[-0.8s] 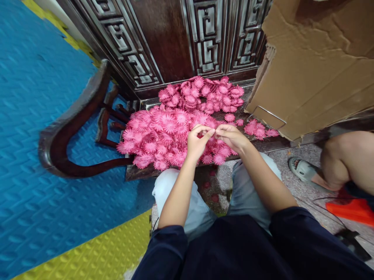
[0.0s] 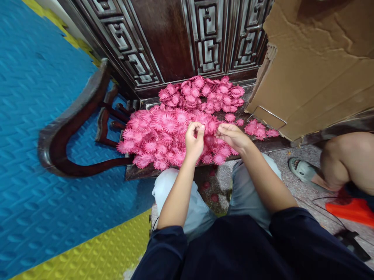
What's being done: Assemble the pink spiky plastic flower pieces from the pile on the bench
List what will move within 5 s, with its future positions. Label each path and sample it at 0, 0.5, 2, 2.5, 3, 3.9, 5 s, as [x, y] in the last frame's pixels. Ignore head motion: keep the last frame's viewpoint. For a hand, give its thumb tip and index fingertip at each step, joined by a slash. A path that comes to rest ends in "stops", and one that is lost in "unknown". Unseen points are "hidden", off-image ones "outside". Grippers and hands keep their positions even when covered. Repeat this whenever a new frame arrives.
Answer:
stack of pink spiky plastic flower pieces: [214, 128] [222, 117] [215, 130] [218, 121] [215, 126] [214, 132] [219, 120]
left hand: [204, 124]/[203, 131] [201, 126]/[200, 128] [215, 132]/[212, 132] [190, 123]/[191, 124] [210, 129]/[209, 127] [214, 130]/[211, 135] [200, 124]/[198, 124]
right hand: [218, 129]/[218, 131] [226, 119]/[227, 120] [216, 134]/[218, 135] [223, 124]/[223, 125] [218, 128]/[219, 129] [216, 133]/[218, 135] [223, 122]/[224, 124]

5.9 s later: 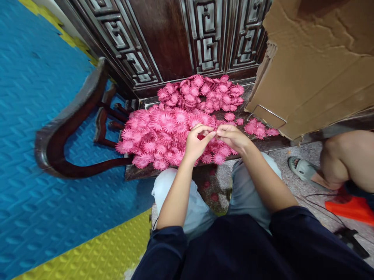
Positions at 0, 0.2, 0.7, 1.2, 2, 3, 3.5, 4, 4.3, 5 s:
stack of pink spiky plastic flower pieces: [214, 131] [214, 131] [214, 132] [212, 131] [215, 129] [215, 124] [227, 118] [218, 118] [217, 119] [214, 139]
pink spiky plastic flower piece: hidden hidden hidden hidden hidden [205, 125] [183, 117] hidden hidden hidden
left hand: [216, 132]/[214, 133] [216, 131]/[213, 133] [216, 134]/[211, 136] [211, 132]/[209, 132] [216, 135]/[215, 133] [202, 126]/[198, 129] [184, 120]/[185, 124] [199, 124]/[199, 125] [201, 125]/[197, 122] [208, 128]/[201, 125]
right hand: [216, 133]/[218, 134] [215, 133]/[217, 134] [214, 136]/[217, 136] [215, 135]/[216, 136] [217, 134]/[218, 135] [221, 126]/[221, 127] [230, 114]/[228, 119] [222, 122]/[224, 120] [222, 123]/[221, 114] [212, 128]/[209, 123]

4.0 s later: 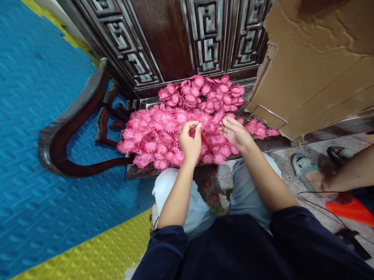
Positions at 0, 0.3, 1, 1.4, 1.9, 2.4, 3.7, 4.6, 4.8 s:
stack of pink spiky plastic flower pieces: [219, 118] [218, 119] [214, 139] [212, 131] [212, 130] [220, 120] [218, 126] [216, 129] [215, 130]
left hand: [199, 124]/[199, 124] [202, 125]/[198, 122] [209, 127]/[202, 125] [211, 130]/[207, 127] [212, 129]/[207, 126] [185, 122]/[182, 121] [221, 136]/[214, 120] [216, 131]/[214, 129] [220, 133]/[217, 131]
right hand: [223, 122]/[224, 120] [223, 123]/[222, 114] [213, 128]/[209, 122] [212, 132]/[211, 129] [212, 132]/[211, 129] [227, 117]/[226, 119] [222, 122]/[221, 124] [221, 122]/[218, 122] [218, 125]/[214, 123]

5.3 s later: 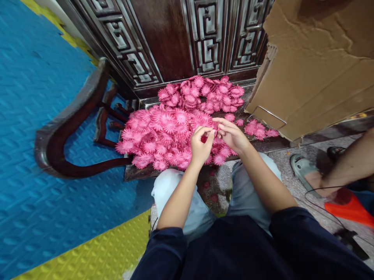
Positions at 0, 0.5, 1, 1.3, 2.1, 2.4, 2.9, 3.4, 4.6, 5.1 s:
stack of pink spiky plastic flower pieces: [215, 131] [214, 132] [214, 132] [214, 130] [214, 128] [213, 129] [209, 127] [213, 133] [215, 131] [214, 128]
left hand: [214, 130]/[215, 133] [209, 132]/[211, 132] [212, 131]/[211, 131] [212, 129]/[212, 131] [212, 130]/[212, 128] [210, 130]/[211, 128] [200, 130]/[206, 128] [210, 130]/[208, 129] [214, 132]/[212, 131] [211, 128]/[210, 130]
right hand: [218, 127]/[214, 121] [214, 128]/[215, 132] [215, 128]/[213, 131] [214, 128]/[214, 130] [215, 128]/[215, 129] [214, 130]/[214, 129] [211, 131]/[212, 130] [212, 131]/[212, 131] [217, 131]/[217, 133] [217, 130]/[217, 131]

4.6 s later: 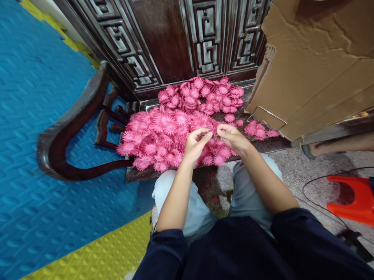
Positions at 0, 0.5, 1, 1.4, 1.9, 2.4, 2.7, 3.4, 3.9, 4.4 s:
stack of pink spiky plastic flower pieces: [214, 132] [213, 129] [219, 120] [215, 124] [215, 131] [216, 124] [225, 120] [215, 131] [214, 128] [213, 128]
left hand: [214, 133]/[212, 132] [210, 129]/[210, 131] [185, 125]/[185, 123] [205, 129]/[204, 127] [216, 133]/[213, 134] [198, 128]/[199, 133] [195, 126]/[194, 124] [215, 132]/[214, 132] [215, 132]/[212, 135] [215, 133]/[211, 135]
right hand: [217, 132]/[216, 134] [217, 131]/[217, 132] [223, 123]/[225, 125] [219, 126]/[220, 127] [216, 133]/[218, 135] [222, 125]/[222, 129] [227, 119]/[227, 123] [215, 131]/[215, 133] stops

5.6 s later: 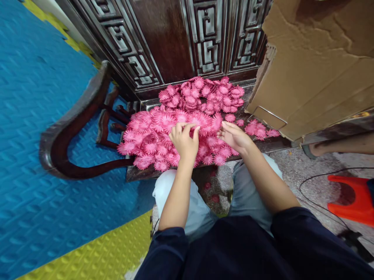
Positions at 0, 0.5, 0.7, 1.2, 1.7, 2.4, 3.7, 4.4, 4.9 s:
stack of pink spiky plastic flower pieces: [217, 123] [215, 132] [213, 133] [215, 125] [217, 122] [215, 126] [215, 128] [216, 129] [211, 128]
pink spiky plastic flower piece: hidden hidden hidden [194, 122] [197, 123] [200, 131] hidden hidden hidden
left hand: [199, 127]/[196, 126] [214, 132]/[213, 133] [207, 132]/[209, 136] [190, 129]/[190, 131] [191, 128]/[191, 130] [193, 132]/[193, 134] [210, 129]/[210, 130] [212, 133]/[210, 134] [211, 131]/[208, 134]
right hand: [221, 124]/[222, 126] [216, 131]/[218, 134] [214, 133]/[215, 135] [220, 126]/[221, 130] [220, 124]/[221, 124] [219, 127]/[221, 125] [216, 131]/[218, 133] [215, 128]/[218, 130] [212, 132]/[212, 128]

